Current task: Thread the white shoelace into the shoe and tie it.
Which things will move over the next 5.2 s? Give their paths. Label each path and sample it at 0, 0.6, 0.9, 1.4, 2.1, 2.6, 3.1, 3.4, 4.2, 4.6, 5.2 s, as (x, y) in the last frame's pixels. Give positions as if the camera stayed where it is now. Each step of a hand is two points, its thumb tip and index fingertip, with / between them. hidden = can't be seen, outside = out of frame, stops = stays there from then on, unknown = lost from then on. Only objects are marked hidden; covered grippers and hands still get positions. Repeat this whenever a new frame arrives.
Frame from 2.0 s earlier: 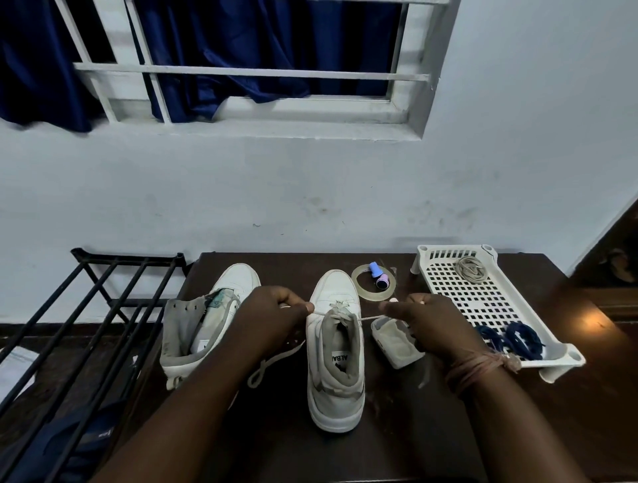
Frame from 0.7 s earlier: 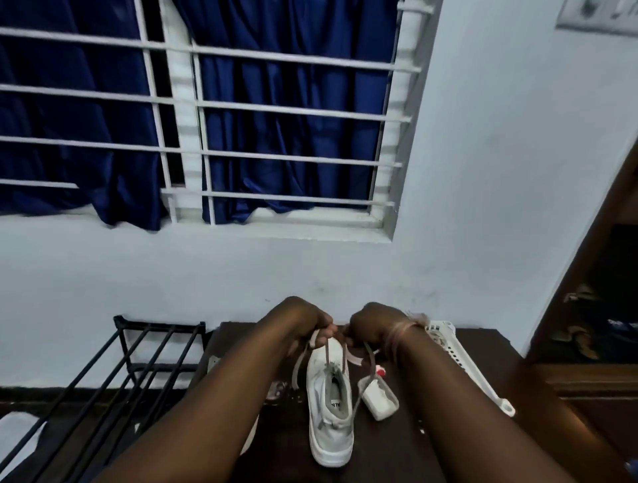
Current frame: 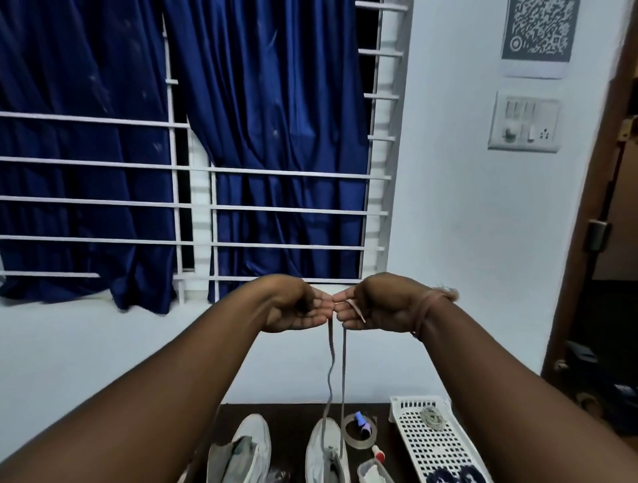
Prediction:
white sneaker: (327, 463) (327, 463) (338, 475) (329, 454) stops
white shoelace: (337, 368) (340, 444) (357, 456) (356, 452) (328, 362) (330, 357) (333, 361) (320, 412) (325, 429) (320, 440) (329, 448)
left hand: (309, 310)/(331, 306) (321, 458)/(328, 451) (367, 461)/(336, 452) (340, 416)/(344, 431) (316, 272)/(326, 285) (326, 282)/(324, 284) (328, 289)/(329, 287) (321, 336)/(324, 340) (326, 428)/(324, 426) (318, 447)/(321, 440) (325, 445)/(330, 441)
right hand: (359, 306)/(334, 304) (350, 408)/(355, 422) (365, 439)/(370, 452) (369, 421)/(360, 432) (331, 276)/(325, 279) (329, 288)/(328, 297) (333, 291)/(331, 300) (338, 341)/(330, 344) (331, 429)/(324, 434) (329, 434)/(326, 443) (335, 450)/(331, 457)

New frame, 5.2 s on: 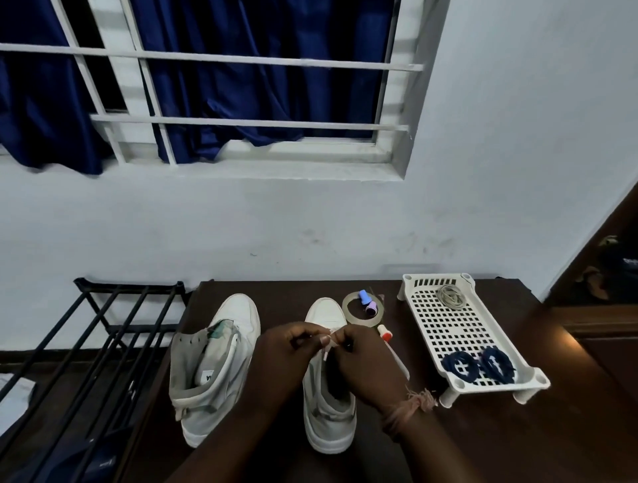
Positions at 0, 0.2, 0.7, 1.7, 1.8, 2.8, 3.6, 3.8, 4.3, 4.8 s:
white shoelace: (328, 343) (333, 341) (332, 327) (335, 338) (332, 334) (329, 341) (329, 341) (330, 342) (331, 331) (333, 325)
left hand: (323, 340)/(330, 336) (326, 335)/(332, 335) (311, 328)/(319, 332) (298, 345)/(300, 358) (287, 336)/(291, 350) (319, 339)/(317, 349) (303, 331)/(294, 347) (302, 324)/(295, 340) (317, 304)/(326, 301) (324, 308)/(327, 288)
right hand: (335, 344)/(330, 352) (338, 343)/(334, 346) (361, 302)/(357, 305) (393, 299)/(392, 319) (417, 289)/(426, 309) (336, 347)/(355, 363) (372, 345)/(372, 362) (367, 320)/(375, 339) (349, 294)/(334, 296) (346, 308)/(336, 288)

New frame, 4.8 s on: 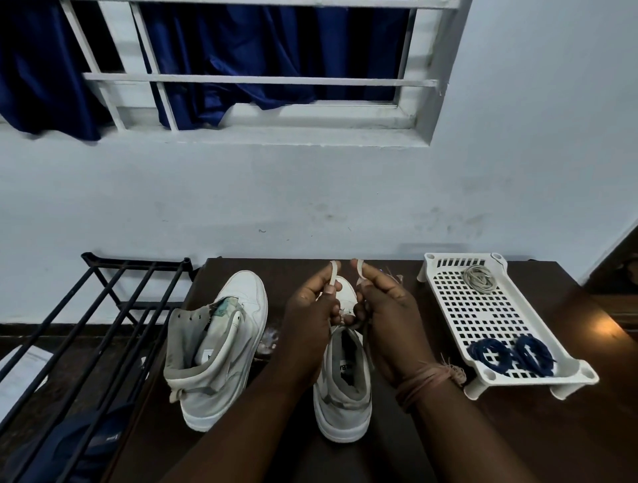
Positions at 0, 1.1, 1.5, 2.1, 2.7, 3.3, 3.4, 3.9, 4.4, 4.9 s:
white shoelace: (346, 304) (337, 297) (328, 303) (335, 303) (337, 308) (339, 312) (336, 318) (336, 320) (345, 320) (344, 316)
left hand: (336, 284)/(340, 263) (332, 301)/(333, 288) (328, 296)/(341, 290) (333, 295)/(338, 292) (328, 288)/(331, 304) (298, 293)/(302, 295) (288, 296)/(294, 297) (282, 295)/(292, 294) (341, 312)/(351, 307) (339, 310)/(343, 314)
right hand: (361, 285)/(350, 262) (345, 307)/(335, 290) (340, 294)/(326, 292) (345, 299)/(338, 308) (321, 310)/(335, 319) (409, 288)/(390, 303) (418, 296)/(405, 311) (396, 298)/(384, 325) (352, 322)/(372, 341) (355, 315)/(370, 347)

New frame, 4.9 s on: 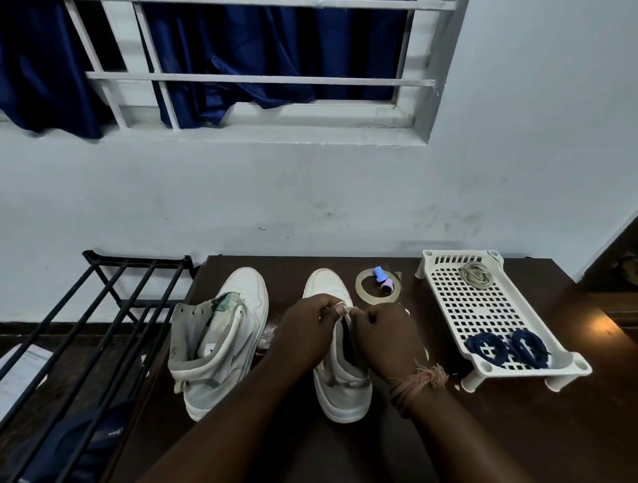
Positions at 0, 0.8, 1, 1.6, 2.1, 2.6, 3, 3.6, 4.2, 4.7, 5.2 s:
white sneaker: (340, 349) (333, 343) (333, 343) (332, 343) (328, 343) (326, 342) (328, 341) (277, 336) (224, 343) (231, 348) (228, 329)
white sneaker: (217, 342) (217, 342) (217, 342) (217, 342) (217, 342) (217, 342) (216, 348) (200, 337) (133, 229) (305, 291) (321, 323)
white shoelace: (344, 310) (341, 314) (342, 318) (339, 313) (333, 308) (229, 295) stops
left hand: (339, 304)/(343, 309) (330, 306)/(337, 325) (339, 322)/(346, 328) (331, 331)/(338, 348) (327, 327)/(329, 339) (317, 311)/(319, 319) (223, 287)/(233, 273) (174, 320)/(166, 325) (102, 241)/(108, 261) (276, 285)/(263, 280) (225, 326)/(217, 281)
right hand: (355, 309)/(370, 339) (353, 318)/(341, 323) (354, 325)/(343, 326) (350, 347)/(345, 345) (337, 331)/(337, 333) (338, 328)/(346, 342) (335, 328)/(344, 325) (295, 326)/(292, 333) (241, 295)/(240, 314) (336, 289)/(325, 293) (344, 323)/(337, 324)

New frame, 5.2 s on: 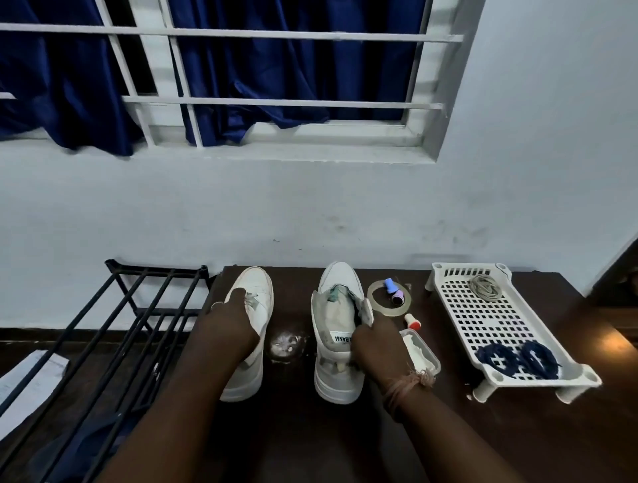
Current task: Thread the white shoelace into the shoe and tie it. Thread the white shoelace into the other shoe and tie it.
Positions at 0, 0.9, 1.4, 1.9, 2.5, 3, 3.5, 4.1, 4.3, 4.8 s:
white sneaker: (247, 337) (240, 324) stops
white sneaker: (339, 332) (347, 352) (348, 363) stops
white shoelace: (485, 288) (485, 288) (493, 279) (485, 280) (398, 260) (345, 304) (330, 310) (341, 299) (328, 306) (335, 301)
left hand: (246, 333)/(238, 290) (350, 296)/(346, 287) (484, 279)/(492, 286) (482, 288)/(484, 294) (393, 259)/(392, 248) (345, 309)/(342, 308) (327, 301)/(322, 296) (305, 298)/(322, 271) (321, 287)/(332, 283) (341, 297)/(343, 288)
right hand: (361, 332)/(353, 333) (409, 289)/(412, 319) (498, 287)/(499, 290) (483, 283)/(488, 288) (406, 263)/(401, 271) (354, 302)/(351, 310) (346, 304)/(342, 314) (346, 281)/(341, 284) (344, 280)/(340, 282) (341, 279)/(336, 284)

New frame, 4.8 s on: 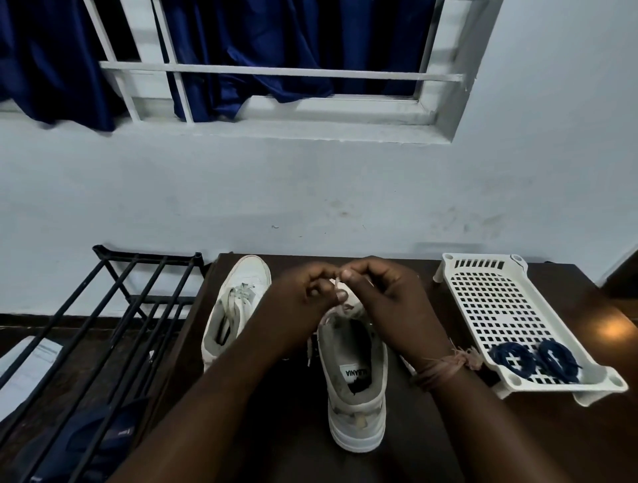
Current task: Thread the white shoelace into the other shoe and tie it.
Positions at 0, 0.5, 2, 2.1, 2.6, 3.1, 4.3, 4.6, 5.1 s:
white shoelace: (339, 299) (338, 265) (310, 312) (315, 317) (301, 348) (311, 310) (334, 314) (276, 330) (335, 312)
left hand: (346, 294)/(348, 284) (237, 234)/(241, 228) (298, 294)/(311, 294) (309, 318)/(318, 305) (336, 305)/(347, 303) (316, 313)/(320, 319) (345, 321)/(326, 326) (324, 309)/(326, 310) (340, 313)/(335, 322)
right hand: (346, 274)/(341, 279) (389, 272)/(390, 288) (357, 303)/(363, 320) (355, 311)/(360, 325) (344, 297)/(359, 320) (343, 317)/(340, 327) (346, 314)/(338, 316) (349, 311)/(335, 309) (350, 313)/(342, 314)

